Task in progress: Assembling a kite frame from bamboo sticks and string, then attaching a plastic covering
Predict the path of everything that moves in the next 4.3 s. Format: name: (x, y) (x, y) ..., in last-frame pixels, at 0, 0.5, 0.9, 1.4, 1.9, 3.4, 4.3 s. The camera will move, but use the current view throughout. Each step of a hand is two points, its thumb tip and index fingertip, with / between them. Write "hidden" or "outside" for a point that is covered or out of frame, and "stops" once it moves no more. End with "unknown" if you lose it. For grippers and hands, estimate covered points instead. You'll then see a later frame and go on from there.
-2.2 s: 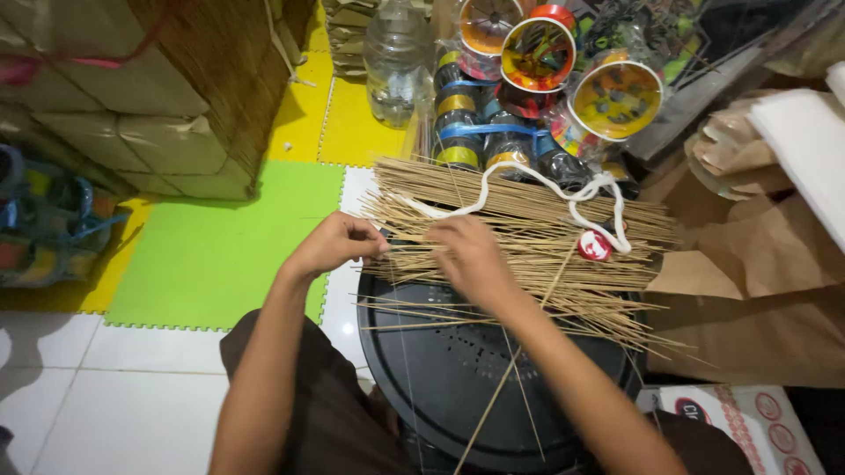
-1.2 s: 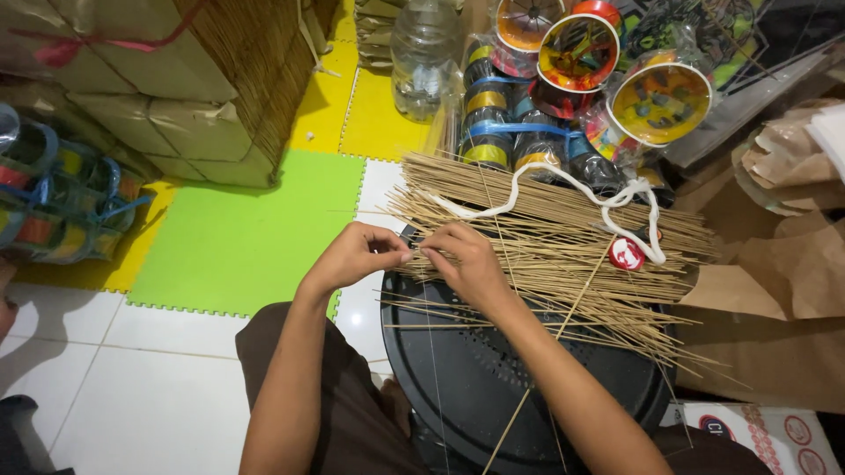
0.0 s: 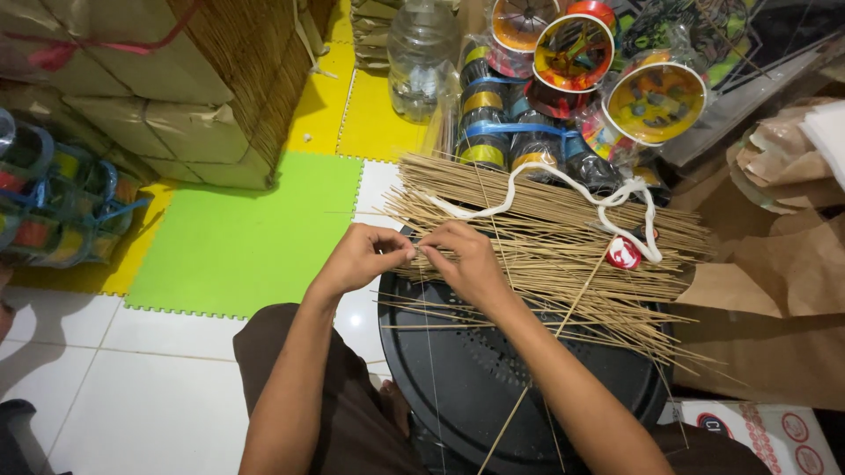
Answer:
left hand: (412, 256)/(417, 254) (412, 245)/(415, 244) (413, 248)/(413, 250) (420, 244)/(422, 241) (415, 244)/(421, 242) (421, 246)/(423, 250) (433, 246)/(431, 236)
right hand: (425, 249)/(418, 246) (426, 249)/(420, 247) (426, 250)/(421, 247) (431, 241)/(426, 238) (430, 244)/(422, 242) (436, 243)/(429, 239) (439, 239)/(433, 238)

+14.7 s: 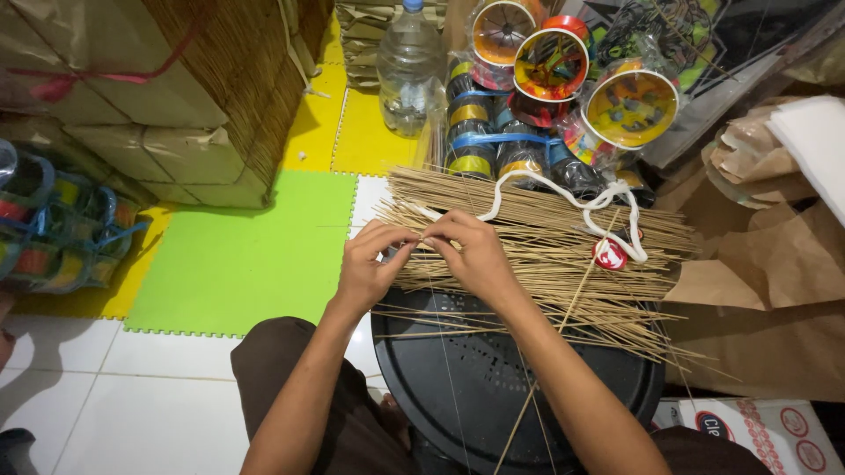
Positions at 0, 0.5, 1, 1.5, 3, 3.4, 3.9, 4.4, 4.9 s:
bamboo kite frame with string: (532, 387) (532, 386) (531, 388) (532, 389) (532, 392) (531, 392) (533, 393) (532, 382) (527, 366)
left hand: (417, 242)/(422, 237) (415, 243)/(417, 235) (415, 243)/(416, 231) (415, 243)/(415, 230) (423, 246)/(406, 220) (423, 246)/(414, 224) (414, 252)/(415, 242) (405, 251)/(406, 247) (394, 252)/(395, 245)
right hand: (430, 240)/(420, 234) (428, 240)/(418, 236) (428, 239)/(420, 236) (429, 241)/(420, 238) (429, 244)/(421, 240) (431, 242)/(423, 237) (456, 242)/(451, 229) (647, 255)/(625, 241) (630, 257)/(607, 246)

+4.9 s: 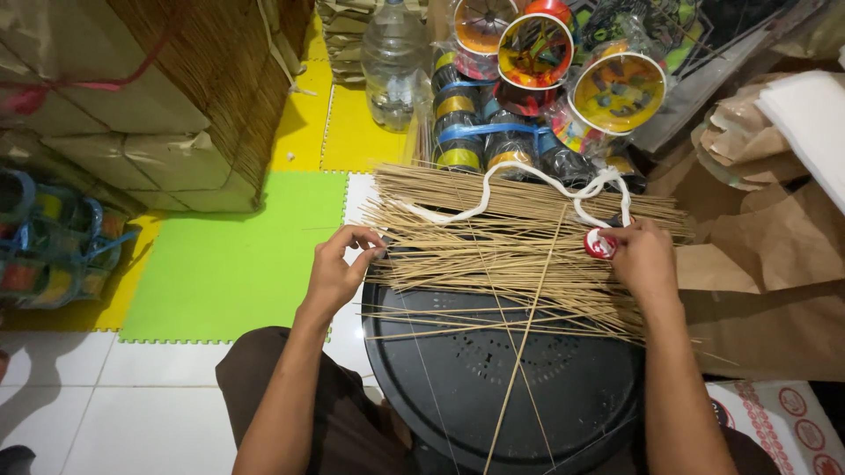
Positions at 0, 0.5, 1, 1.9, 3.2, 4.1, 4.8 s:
bamboo kite frame with string: (519, 360) (517, 359) (515, 350) (510, 344) stops
left hand: (380, 251)/(380, 243) (379, 250)/(379, 243) (376, 248)/(369, 241) (368, 248)/(364, 244) (362, 244)/(352, 234) stops
right hand: (621, 244)/(598, 233) (620, 248)/(599, 238) (625, 241)/(610, 229) (478, 255)/(471, 238) (372, 250)/(362, 240) stops

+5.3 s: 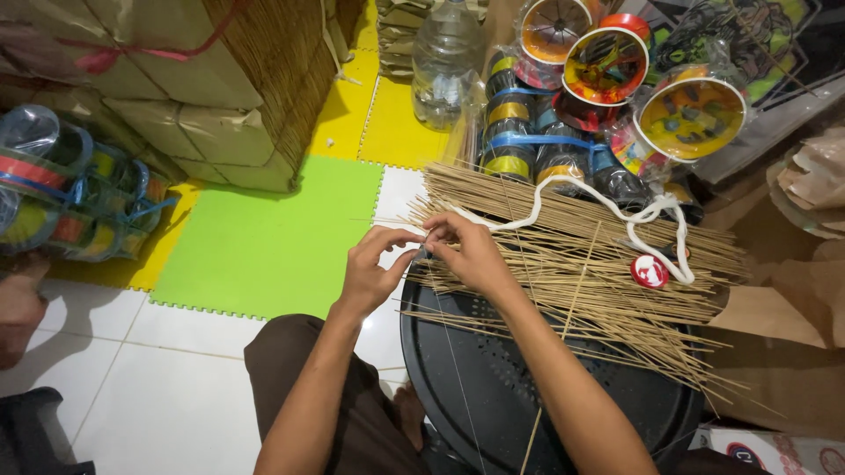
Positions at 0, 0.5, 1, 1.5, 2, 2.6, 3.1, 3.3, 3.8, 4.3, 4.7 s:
left hand: (417, 250)/(417, 239) (415, 252)/(405, 222) (424, 250)/(413, 224) (402, 234)/(391, 226) (406, 241)/(402, 223) (410, 246)/(398, 224) (418, 251)/(408, 238) (397, 232)/(398, 229) (415, 245)/(412, 254) (410, 257)/(410, 248) (408, 238)/(412, 249)

